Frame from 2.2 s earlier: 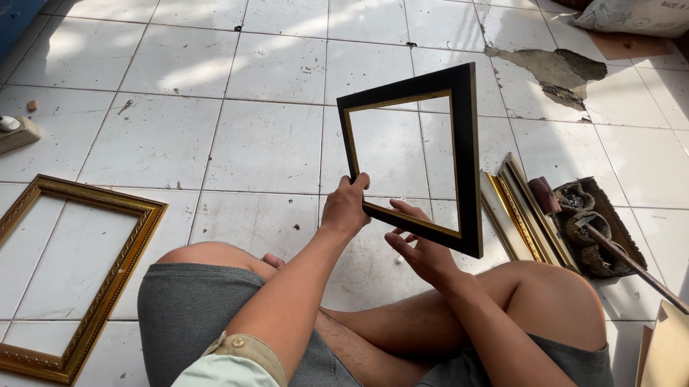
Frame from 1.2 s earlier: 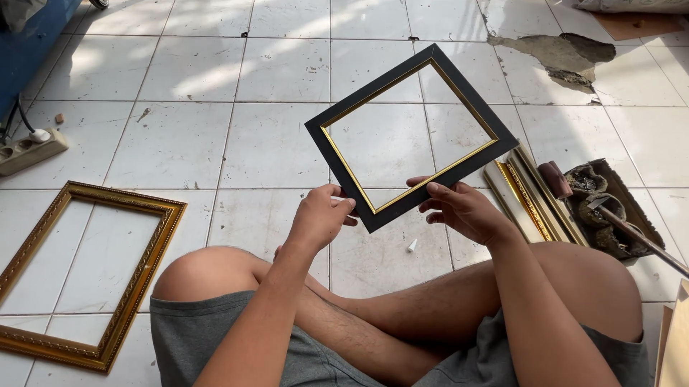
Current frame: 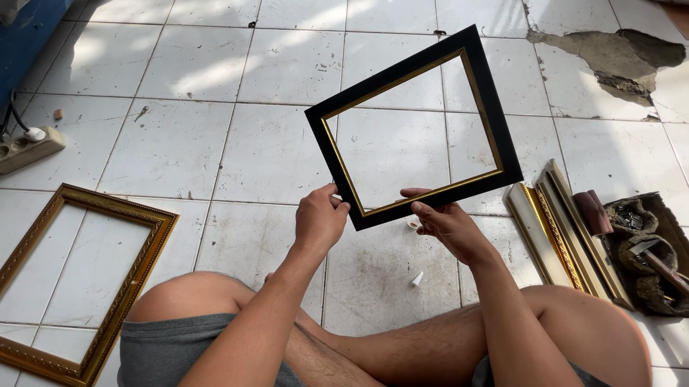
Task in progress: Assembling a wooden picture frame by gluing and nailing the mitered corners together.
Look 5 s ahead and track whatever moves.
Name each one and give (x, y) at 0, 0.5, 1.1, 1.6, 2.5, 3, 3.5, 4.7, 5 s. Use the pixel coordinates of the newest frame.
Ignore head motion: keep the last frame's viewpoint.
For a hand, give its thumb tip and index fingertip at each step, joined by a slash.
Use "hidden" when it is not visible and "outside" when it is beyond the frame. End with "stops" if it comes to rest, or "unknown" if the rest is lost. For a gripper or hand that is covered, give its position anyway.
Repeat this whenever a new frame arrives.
black picture frame with gold inner trim: (413, 131) (414, 133) (414, 138) (420, 156) (415, 144) (421, 132) (411, 134) stops
right hand: (413, 205)/(403, 192) (412, 208)/(403, 194) (409, 212)/(402, 197) (413, 225)/(406, 211) (410, 222)/(404, 208) (407, 207)/(400, 191) (403, 211)/(396, 196) stops

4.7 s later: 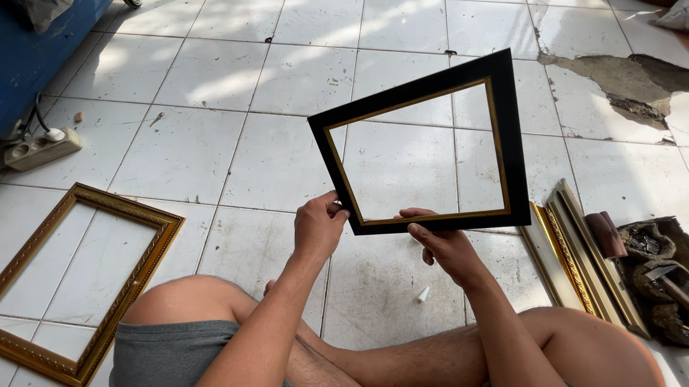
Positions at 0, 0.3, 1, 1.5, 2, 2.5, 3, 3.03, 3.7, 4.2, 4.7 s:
black picture frame with gold inner trim: (418, 151) (417, 151) (417, 149) (417, 150) (416, 151) (417, 147) (417, 144) (417, 144) (368, 143) (344, 163) (337, 182)
small white glue bottle: (419, 240) (419, 240) (419, 240) (419, 240) (419, 240) (419, 240) (419, 240) (419, 240) (419, 240) (421, 231) (401, 236)
left hand: (344, 216)/(347, 201) (345, 217)/(346, 201) (345, 217)/(346, 201) (346, 218)/(346, 201) (345, 217)/(346, 202) (349, 218)/(344, 197) (393, 245)/(399, 213) (392, 241)/(399, 214) (379, 220)/(377, 198) (362, 218)/(357, 199) (353, 220)/(342, 210)
right hand: (410, 226)/(403, 213) (409, 227)/(403, 213) (408, 224)/(402, 210) (407, 227)/(403, 212) (407, 226)/(403, 212) (407, 224)/(403, 210) (400, 224)/(401, 211) (399, 225)/(400, 211) (459, 228)/(464, 204) (415, 230)/(414, 228) (394, 248)/(397, 242)

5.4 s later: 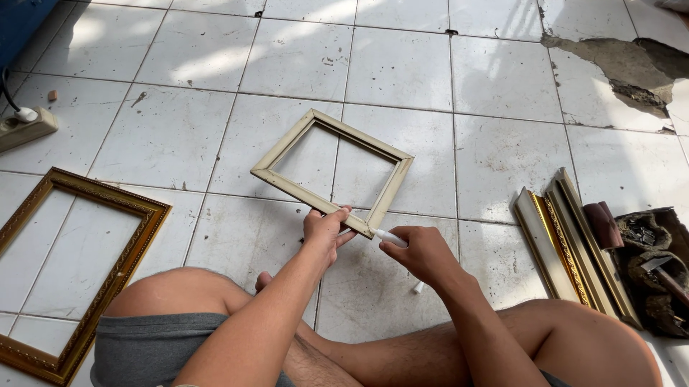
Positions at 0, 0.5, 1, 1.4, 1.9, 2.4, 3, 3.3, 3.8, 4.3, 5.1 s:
black picture frame with gold inner trim: (333, 173) (333, 172) (333, 173) (333, 172) (333, 172) (333, 173) (353, 178) (346, 173) (343, 172) (364, 136) (380, 157)
small white glue bottle: (391, 238) (391, 236) (390, 236) (391, 239) (408, 227) (426, 224) stops
left hand: (350, 211)/(333, 207) (350, 211)/(334, 206) (350, 210)/(333, 205) (349, 211)/(333, 206) (349, 211)/(333, 206) (351, 209)/(336, 206) (371, 215)/(353, 213) (364, 209)/(346, 206) (359, 207)/(342, 203) (371, 203)/(363, 185) (338, 180)/(363, 194)
right hand: (384, 249)/(385, 241) (383, 246)/(385, 241) (383, 245)/(384, 242) (386, 247)/(386, 246) (398, 231)/(398, 225) (423, 228)/(426, 212) (381, 220)/(390, 229) (381, 224)/(380, 238) (366, 260)/(372, 257) (379, 230)/(386, 203) (404, 202)/(386, 190)

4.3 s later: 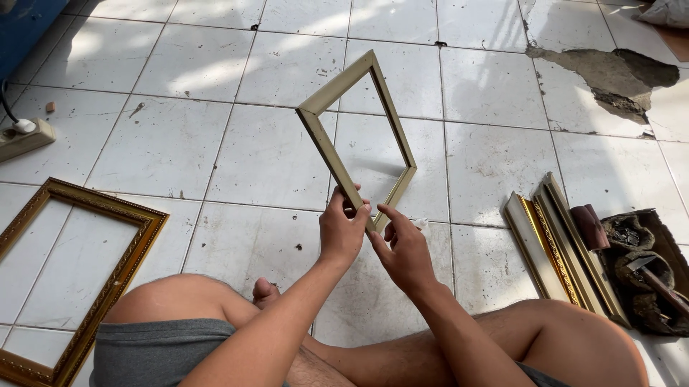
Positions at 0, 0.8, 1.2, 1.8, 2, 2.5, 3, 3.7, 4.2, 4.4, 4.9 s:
black picture frame with gold inner trim: (357, 142) (374, 162) (362, 164) (357, 173) (359, 173) (358, 172) (358, 172) (358, 171) (380, 141) (390, 146) (391, 147)
left hand: (366, 207)/(358, 189) (333, 185)/(358, 198) (335, 183)/(358, 203) (335, 189)/(359, 209) (337, 187)/(360, 208) (333, 187)/(356, 207) (333, 186)/(356, 207) (332, 185)/(355, 206) (353, 180)/(364, 198) (400, 216)/(385, 213) (394, 206)/(389, 219)
right hand: (374, 233)/(380, 207) (397, 205)/(380, 194) (393, 205)/(375, 199) (370, 217)/(370, 215) (378, 213)/(374, 213) (387, 207)/(371, 213) (369, 219)/(370, 215) (366, 220)/(368, 213) (405, 201)/(384, 193) (412, 198)/(390, 187) (411, 199)/(393, 189)

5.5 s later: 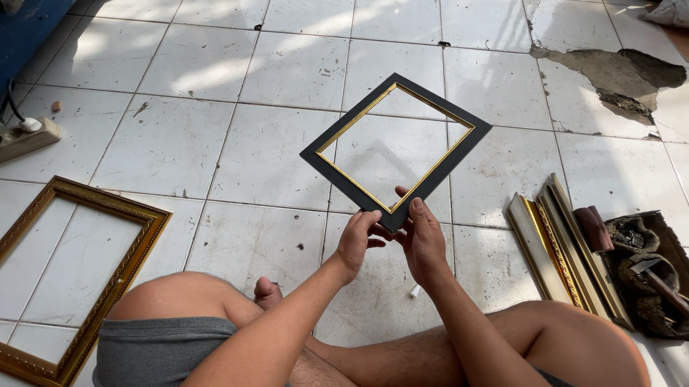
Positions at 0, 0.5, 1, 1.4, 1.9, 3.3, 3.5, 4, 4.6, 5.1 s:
black picture frame with gold inner trim: (395, 149) (395, 148) (396, 146) (416, 139) (419, 117) (355, 170) (364, 170) (337, 187) (336, 193) (327, 201)
left hand: (382, 209)/(386, 221) (398, 214)/(392, 218) (366, 195)/(384, 214) (374, 188)/(381, 197) (359, 145)/(373, 145) (357, 243)/(373, 203) (399, 215)/(389, 186) (348, 233)/(358, 216) (357, 245)/(358, 233) (351, 232)/(358, 210)
right hand: (416, 199)/(397, 189) (413, 199)/(396, 189) (409, 201)/(392, 191) (427, 192)/(419, 176) (403, 202)/(405, 186) (408, 200)/(396, 199) (383, 219)/(377, 223) (393, 225)/(381, 220) (395, 210)/(379, 209) (375, 242)/(354, 229)

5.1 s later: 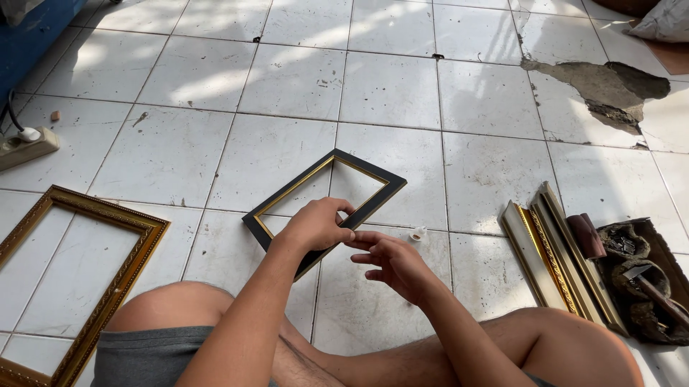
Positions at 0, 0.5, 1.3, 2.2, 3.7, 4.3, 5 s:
black picture frame with gold inner trim: (324, 210) (313, 211) (323, 208) hidden (293, 174) (326, 172) (357, 137)
brown square sandpaper sheet: hidden hidden hidden outside (331, 275) (334, 280) (334, 280)
left hand: (348, 240)/(354, 218) (344, 261)/(352, 242) (347, 251)/(356, 231) unknown
right hand: (371, 250)/(350, 236) (383, 224)/(379, 238) outside outside (358, 269)/(360, 240) (348, 258)/(353, 248) (364, 218)/(374, 192)

